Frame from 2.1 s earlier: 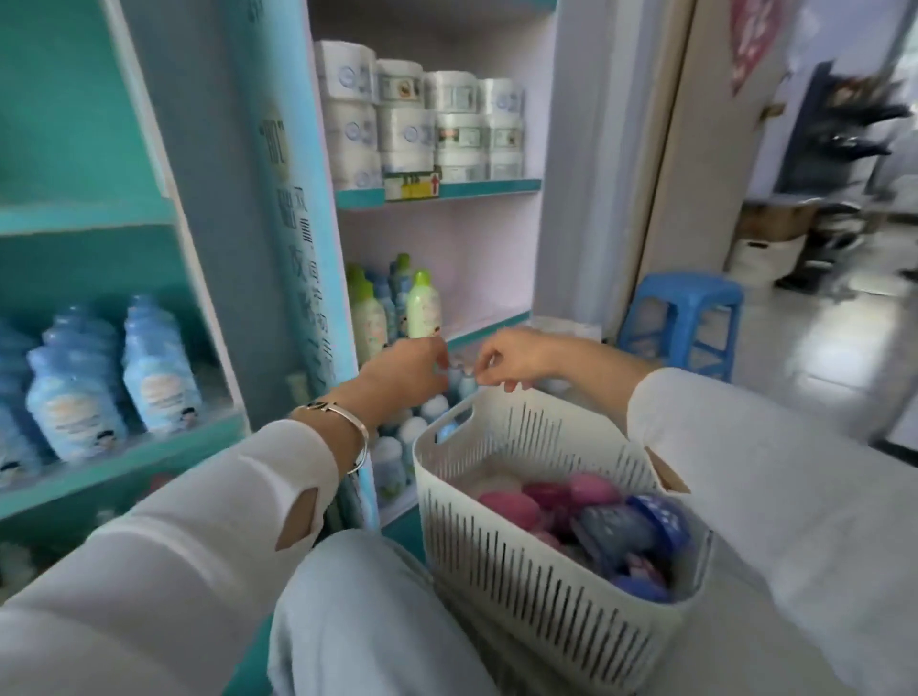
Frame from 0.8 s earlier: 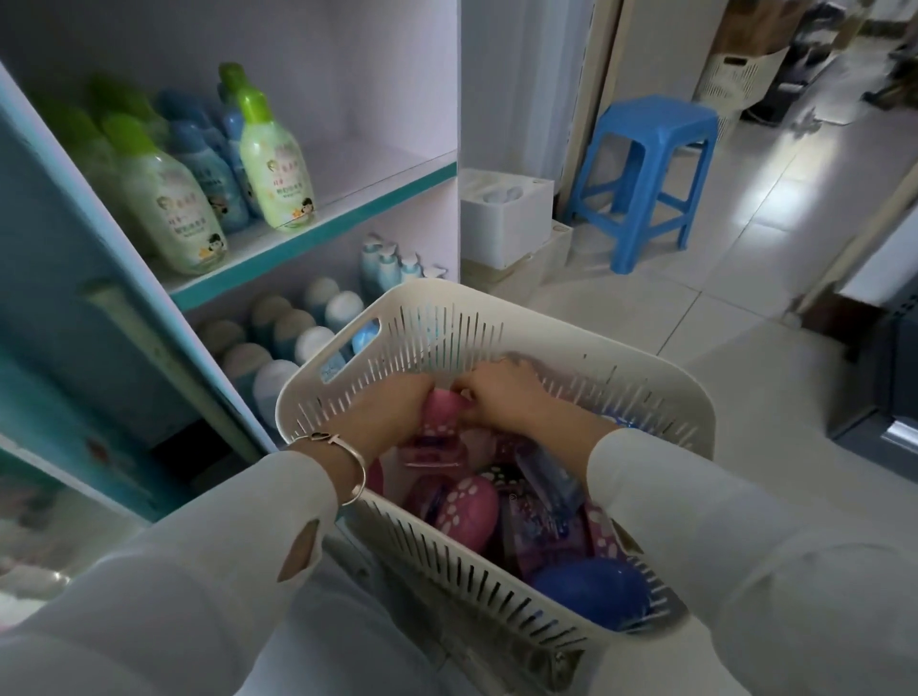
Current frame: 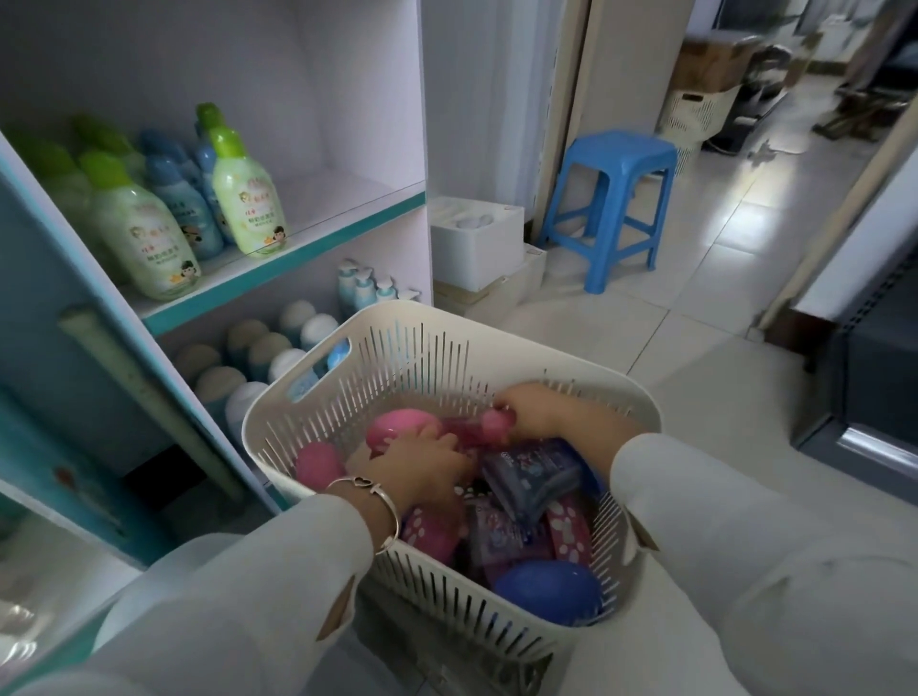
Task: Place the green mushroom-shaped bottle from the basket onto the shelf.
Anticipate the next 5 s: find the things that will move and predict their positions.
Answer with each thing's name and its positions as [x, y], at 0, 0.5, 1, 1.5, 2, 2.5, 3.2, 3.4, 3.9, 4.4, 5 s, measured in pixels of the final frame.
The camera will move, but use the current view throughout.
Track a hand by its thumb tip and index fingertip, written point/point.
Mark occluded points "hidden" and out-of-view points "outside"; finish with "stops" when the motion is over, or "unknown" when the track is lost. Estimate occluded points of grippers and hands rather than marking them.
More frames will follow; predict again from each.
green mushroom-shaped bottle: hidden [447, 520] [447, 520] [447, 520] [447, 520] [447, 520] [447, 520] [443, 521] [443, 521] [433, 455] [432, 447]
blue mushroom-shaped bottle: [538, 476] [538, 476] [538, 476] [514, 483] [457, 430] [413, 381] [389, 377] [358, 405] [366, 413] [361, 420] [354, 429]
pink mushroom-shaped bottle: [480, 431] [469, 409] [427, 398] stops
pink mushroom-shaped bottle: [403, 432] [421, 439] [429, 439] [396, 435] stops
pink mushroom-shaped bottle: [432, 530] [373, 497] stops
left hand: [466, 523]/[467, 471] [412, 470]/[421, 451] [422, 473]/[426, 422] [459, 492]/[480, 434] [444, 423]/[443, 390] [410, 377]/[385, 352] [375, 387]/[344, 367] [346, 394]/[332, 388] [369, 410]/[366, 397] [427, 417]/[430, 397] [451, 451]/[441, 394]
right hand: [499, 441]/[496, 419] [463, 390]/[471, 390] [455, 397]/[443, 375] [528, 511]/[486, 445] [459, 454]/[445, 382] [426, 389]/[408, 323] [451, 474]/[446, 464] [443, 500]/[447, 473] [447, 498]/[438, 472] [447, 422]/[440, 385] [428, 366]/[432, 351]

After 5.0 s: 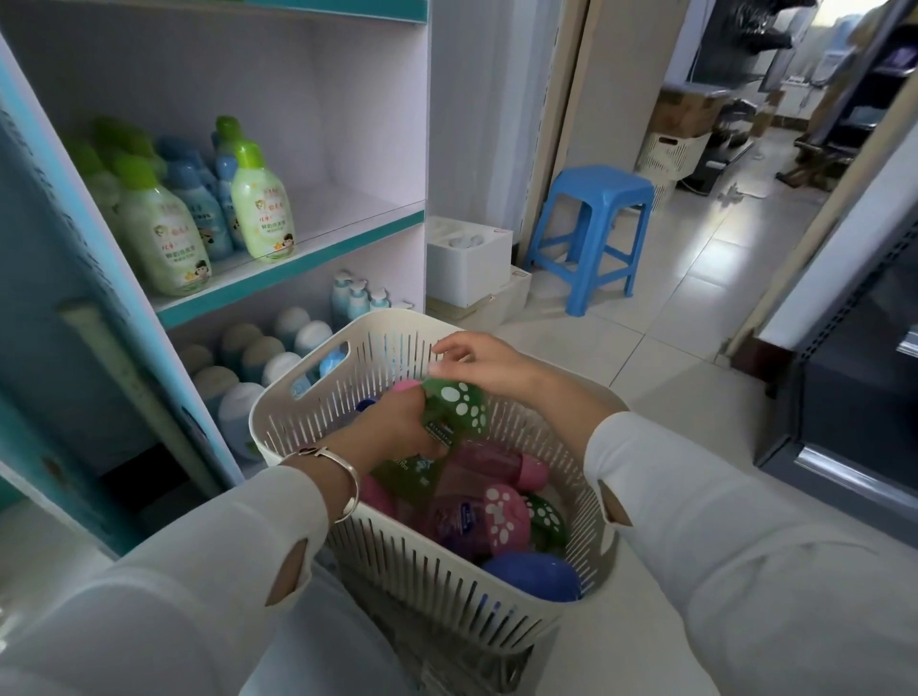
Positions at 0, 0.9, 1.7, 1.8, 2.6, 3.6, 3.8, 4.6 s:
green mushroom-shaped bottle: [430, 441] [474, 459] [470, 449] [467, 446] [464, 439] [330, 432] [362, 430] [200, 363]
green mushroom-shaped bottle: [545, 524] [545, 524] [549, 530] [550, 530] [529, 529] [439, 453] [454, 482] [462, 490]
left hand: [444, 449]/[436, 397] [486, 466]/[476, 398] [471, 466]/[480, 414] [465, 464]/[474, 418] [460, 460]/[475, 405] [372, 391]/[343, 318] [396, 394]/[364, 335] [245, 278]/[199, 218]
right hand: [426, 368]/[429, 355] [518, 435]/[494, 423] [538, 512]/[540, 495] [534, 516]/[537, 495] [527, 510]/[518, 479] [433, 406]/[454, 391] [436, 450]/[444, 425] [231, 364]/[231, 322]

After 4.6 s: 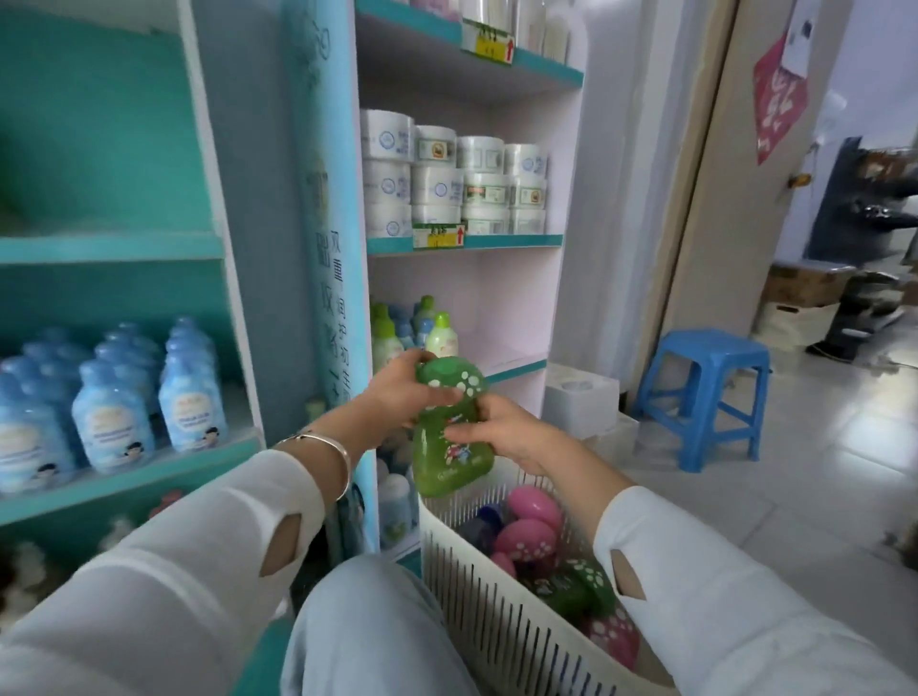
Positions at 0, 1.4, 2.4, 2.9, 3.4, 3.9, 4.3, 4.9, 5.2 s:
green mushroom-shaped bottle: [450, 429] outside outside stops
green mushroom-shaped bottle: [571, 591] [571, 591] [571, 591] [571, 591] [571, 591] [557, 597] [571, 566] [437, 454] [296, 325]
left hand: [463, 392]/[441, 360] outside [125, 203]/[139, 198] [452, 415]/[455, 400] [528, 525]/[525, 515] [521, 527]/[525, 517] [541, 528]/[538, 517] [447, 454]/[439, 422] [306, 332]/[288, 307]
right hand: [440, 440]/[440, 417] outside [145, 209]/[145, 213] [478, 419]/[477, 417] [550, 542]/[548, 533] [547, 558]/[555, 548] [569, 529]/[576, 505] [446, 431]/[445, 388] [333, 326]/[341, 317]

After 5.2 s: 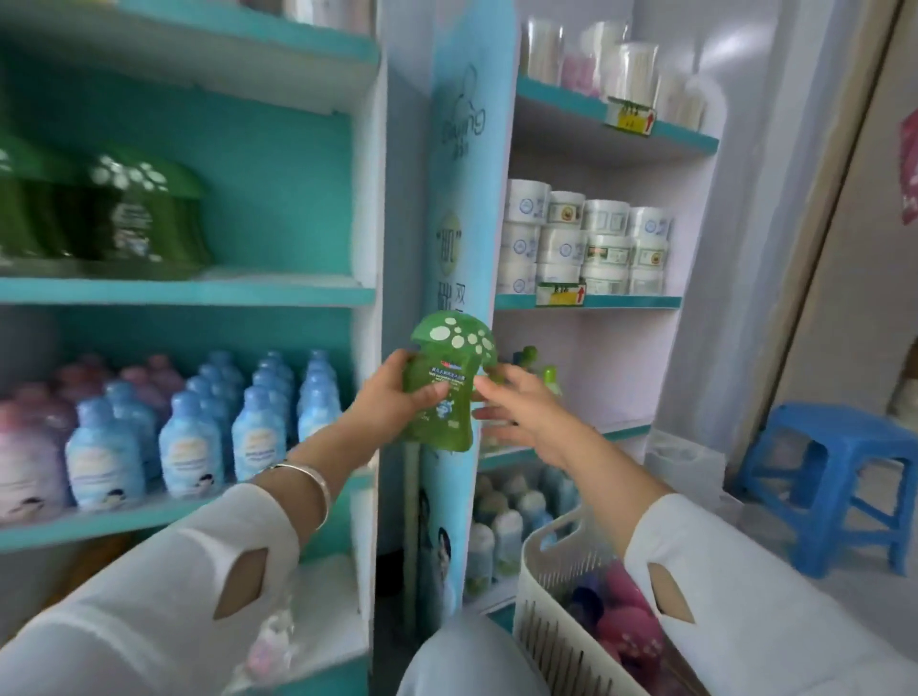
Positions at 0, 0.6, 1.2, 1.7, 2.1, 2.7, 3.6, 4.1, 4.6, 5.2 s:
green mushroom-shaped bottle: [448, 380] [149, 163] [134, 212] [119, 208] stops
pink mushroom-shaped bottle: [630, 636] [630, 636] [630, 636] [630, 636] [630, 636] [630, 636] [616, 636] [632, 600] [620, 617] [628, 633]
left hand: [449, 385]/[430, 359] [103, 195]/[88, 136] [92, 245]/[75, 195] [93, 246]/[68, 198] [236, 253]/[244, 234] [569, 506]/[568, 497] [594, 589]/[591, 595] [603, 592]/[608, 569] [608, 611]/[606, 600] [561, 567]/[568, 562]
right hand: [471, 380]/[473, 370] [135, 196]/[168, 172] [130, 252]/[150, 244] [123, 241]/[172, 241] [246, 243]/[250, 237] [608, 514]/[601, 504] [629, 636]/[618, 596] [645, 623]/[637, 576] [630, 639]/[615, 583] [612, 605]/[620, 599]

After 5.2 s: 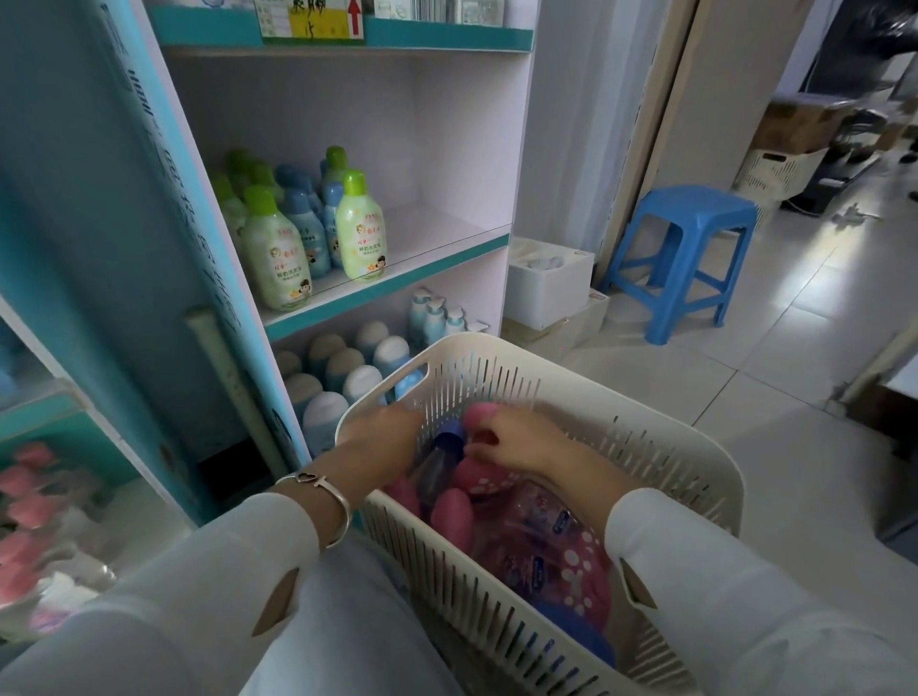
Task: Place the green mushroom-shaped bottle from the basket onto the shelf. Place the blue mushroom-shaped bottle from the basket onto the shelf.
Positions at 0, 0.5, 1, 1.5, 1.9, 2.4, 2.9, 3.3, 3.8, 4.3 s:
blue mushroom-shaped bottle: [439, 456] [435, 467] [435, 460] [435, 379] [380, 291] outside hidden outside outside outside
left hand: [401, 428]/[414, 418] [397, 399]/[434, 362] [411, 396]/[425, 356] [400, 388]/[386, 343] [416, 376]/[344, 242] unknown
right hand: [463, 451]/[474, 439] [439, 411]/[437, 401] [431, 418]/[433, 400] [437, 349]/[451, 309] [372, 243]/[400, 195] outside unknown

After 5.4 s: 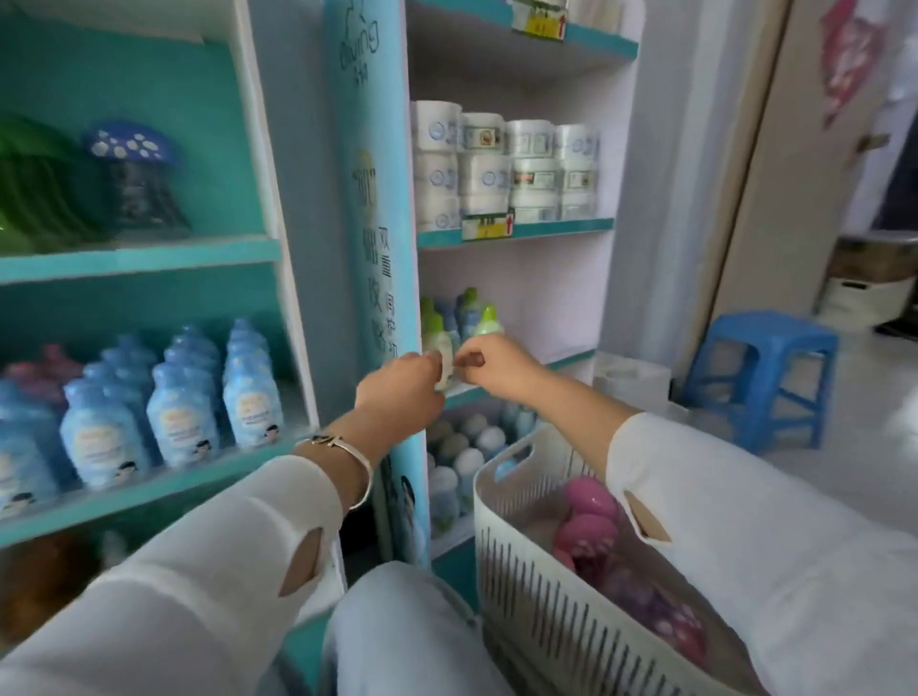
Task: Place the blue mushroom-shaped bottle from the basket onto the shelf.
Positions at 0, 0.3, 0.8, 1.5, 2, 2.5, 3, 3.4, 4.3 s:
blue mushroom-shaped bottle: hidden hidden [669, 694] outside [633, 570] [549, 432] [287, 243] [91, 107] [105, 171]
pink mushroom-shaped bottle: [656, 614] [656, 614] [669, 628] [680, 624] [680, 624] [680, 624] hidden hidden hidden
left hand: [432, 386]/[432, 370] [535, 455]/[534, 440] [586, 529]/[585, 521] [618, 573]/[617, 564] [602, 569]/[614, 525] [558, 455]/[544, 407] [312, 270]/[279, 239] [113, 129]/[83, 114] [103, 212]/[104, 206]
right hand: [460, 376]/[451, 368] [547, 454]/[538, 449] [622, 632]/[608, 614] [637, 672]/[637, 661] [617, 521]/[628, 522] [563, 359]/[554, 380] [305, 302]/[301, 276] [123, 172]/[132, 149] [139, 216]/[133, 192]

